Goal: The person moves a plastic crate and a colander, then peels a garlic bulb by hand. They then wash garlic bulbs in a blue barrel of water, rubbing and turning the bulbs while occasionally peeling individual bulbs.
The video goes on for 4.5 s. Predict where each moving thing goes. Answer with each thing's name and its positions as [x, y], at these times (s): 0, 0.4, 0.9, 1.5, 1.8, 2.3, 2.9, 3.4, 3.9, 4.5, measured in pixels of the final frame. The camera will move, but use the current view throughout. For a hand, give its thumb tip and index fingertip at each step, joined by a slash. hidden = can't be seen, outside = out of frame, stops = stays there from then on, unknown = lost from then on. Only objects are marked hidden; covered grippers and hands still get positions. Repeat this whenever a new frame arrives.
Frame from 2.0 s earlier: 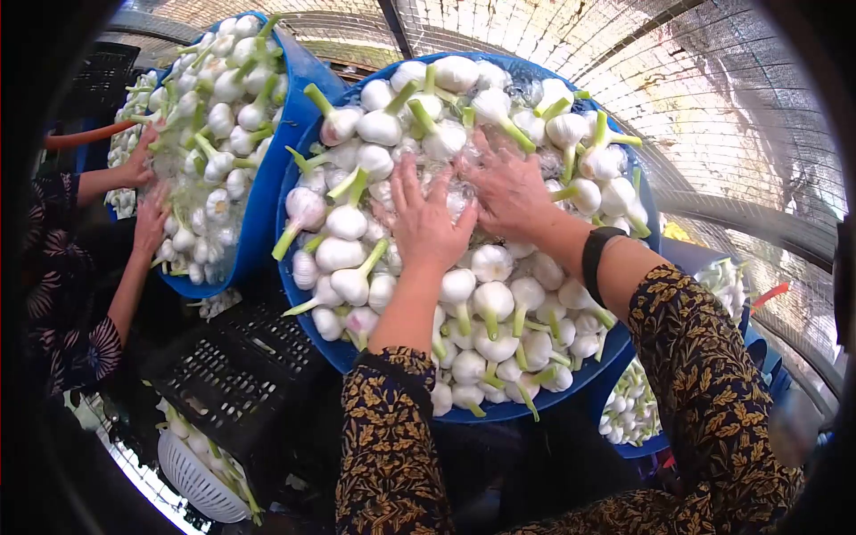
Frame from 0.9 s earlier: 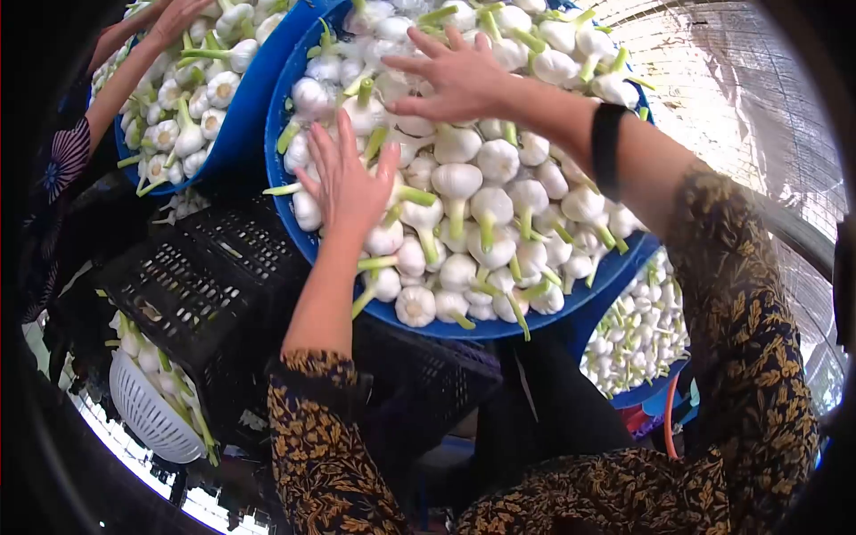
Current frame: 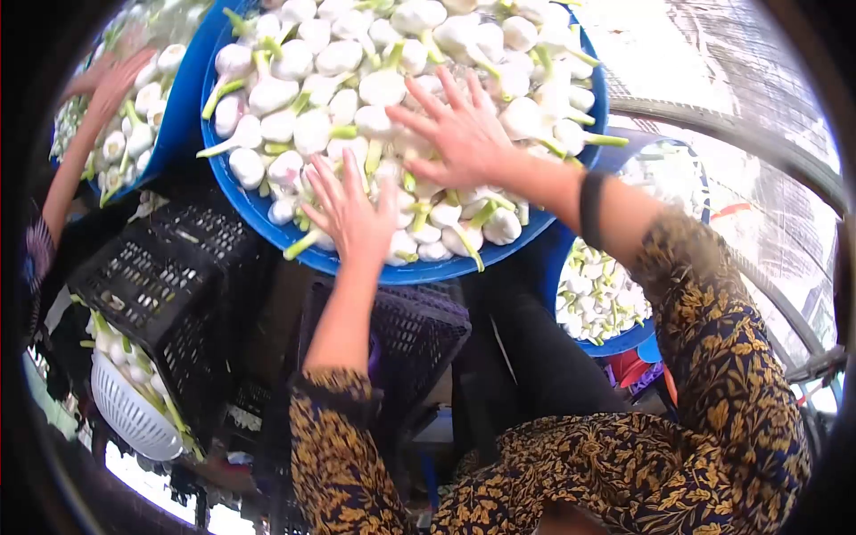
heap of green-stemmed garlic bulbs: [401, 107] [417, 94] [425, 77] [418, 74] [410, 67] [376, 47] [357, 72] [376, 76] [389, 93] [475, 99]
left hand: [402, 187]/[357, 148] [428, 189]/[398, 146] [433, 149]/[425, 120] [312, 180]/[274, 148] [313, 195]/[281, 156] [313, 200]/[284, 160] [315, 201]/[286, 161] [313, 196]/[283, 159] [311, 196]/[283, 160] [307, 190]/[282, 157]
right hand: [415, 161]/[394, 109] [443, 190]/[434, 137] [467, 120]/[472, 80] [472, 19]/outside [467, 27]/[484, 14] outside [329, 45]/outside [267, 106]/[263, 72] [392, 58]/[396, 20] [503, 134]/[524, 89]

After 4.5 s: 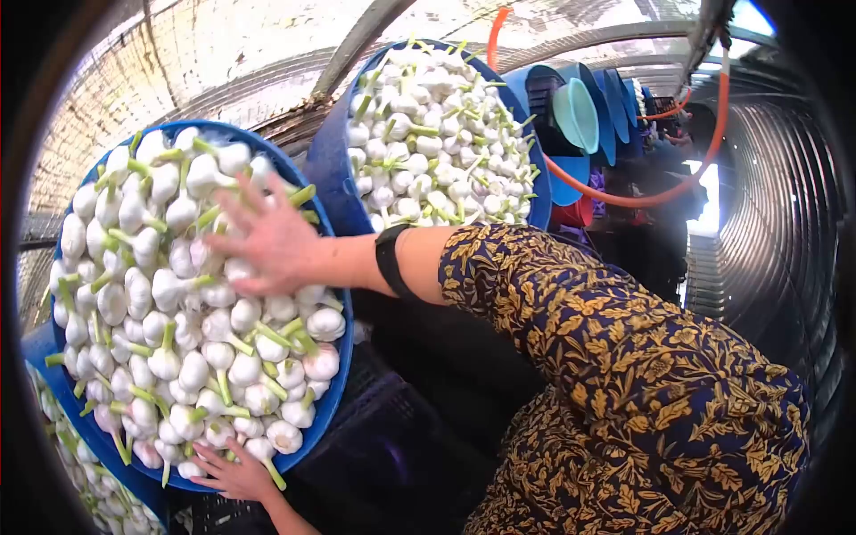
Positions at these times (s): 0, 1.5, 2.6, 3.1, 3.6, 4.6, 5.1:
heap of green-stemmed garlic bulbs: [198, 301] [180, 346] [180, 346] [168, 338] [174, 334] [165, 338] [166, 333]
right hand: [237, 291]/[206, 248] [201, 321]/[213, 314] [149, 212]/[158, 199] [148, 389]/[117, 365] [159, 381]/[133, 355] [119, 383]/[95, 377] [133, 390]/[111, 373]

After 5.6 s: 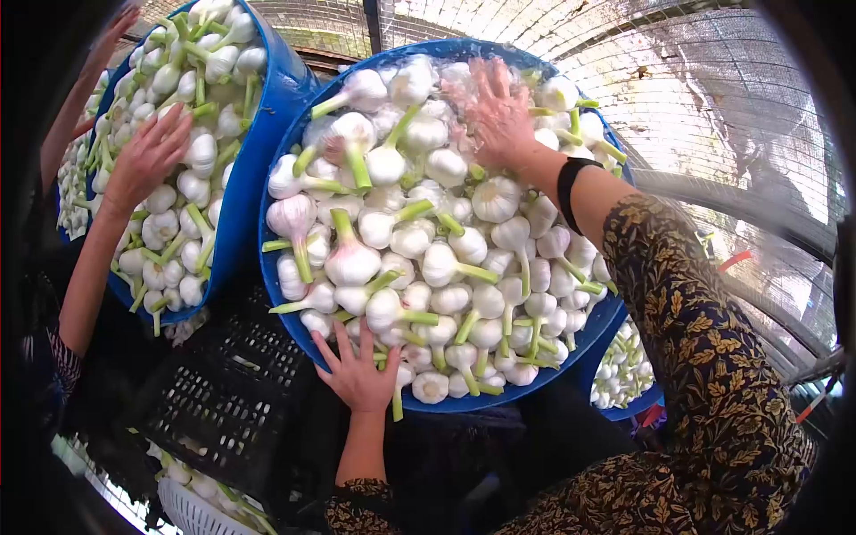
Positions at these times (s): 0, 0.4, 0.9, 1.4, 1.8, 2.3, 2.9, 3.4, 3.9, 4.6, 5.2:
heap of green-stemmed garlic bulbs: [439, 225] [441, 229] [444, 241] [451, 236] [445, 236] [448, 230] [431, 251] [435, 232] [442, 233] stops
left hand: [394, 348]/[362, 322] [392, 347]/[364, 319] [400, 344]/[365, 316] [457, 328]/[413, 299] [468, 352]/[430, 323] [349, 335]/[295, 331] [350, 340]/[300, 328] [348, 338]/[301, 326] stops
right hand: [446, 130]/[445, 88] [457, 164]/[463, 111] [501, 284]/[496, 232] [504, 333]/[496, 290] [498, 353]/[483, 313] [510, 254]/[517, 203] [308, 227]/[285, 171] [298, 236]/[286, 174] [340, 256]/[330, 205] [394, 160]/[391, 123] [462, 205]/[461, 154]

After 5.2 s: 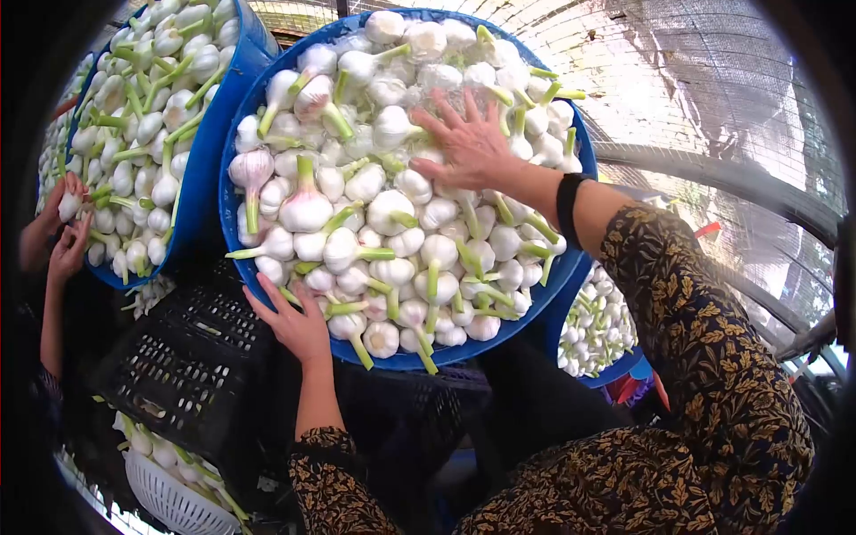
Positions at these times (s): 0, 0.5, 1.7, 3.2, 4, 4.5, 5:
heap of green-stemmed garlic bulbs: [401, 185] [418, 186] [406, 232] [381, 196] [364, 206] [360, 214] [368, 204]
right hand: [413, 151]/[413, 106] [499, 133]/[508, 92] [401, 297]/[382, 258] [295, 258]/[277, 214] [246, 196]/[243, 164] [246, 198]/[250, 174] [295, 165]/[302, 134]

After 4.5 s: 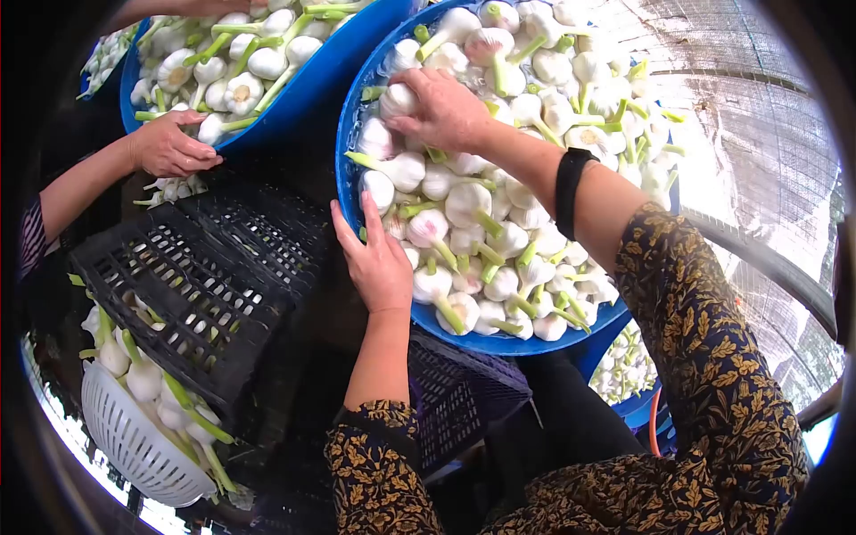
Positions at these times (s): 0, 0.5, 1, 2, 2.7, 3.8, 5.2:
heap of green-stemmed garlic bulbs: [506, 171] [510, 168] [515, 163] [520, 173] [495, 192] [509, 198] [510, 167]
right hand: [387, 102]/[394, 83] [458, 95]/[469, 71] [536, 111]/[536, 64] [632, 174]/[645, 142] [565, 232]/[578, 197] [506, 289]/[521, 240] [458, 69]/[458, 25]

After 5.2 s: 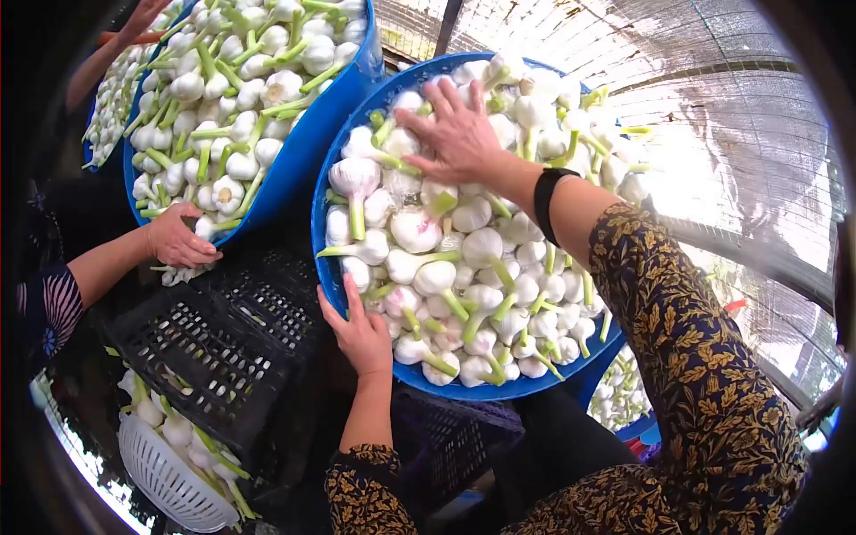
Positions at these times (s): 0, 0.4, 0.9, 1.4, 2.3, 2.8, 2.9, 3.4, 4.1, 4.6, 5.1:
white garlic bulb with green stem: hidden hidden hidden hidden [632, 193] [581, 282] [582, 291] [578, 301] [576, 304] [566, 300] [566, 300]
heap of green-stemmed garlic bulbs: [479, 225] [488, 219] [489, 220] [490, 222] [497, 233] [497, 233] [497, 233] [497, 233] [497, 233] [497, 240] [484, 253]
left hand: [365, 314]/[349, 273] [364, 312]/[351, 272] [366, 314]/[352, 270] [368, 311]/[351, 271] [366, 309]/[346, 273] [615, 318]/[599, 304] [613, 323]/[599, 312] [603, 330]/[593, 322] [497, 339]/[487, 326] [350, 318]/[338, 314] [363, 314]/[345, 315]
right hand: [405, 152]/[399, 106] [426, 146]/[418, 99] unknown

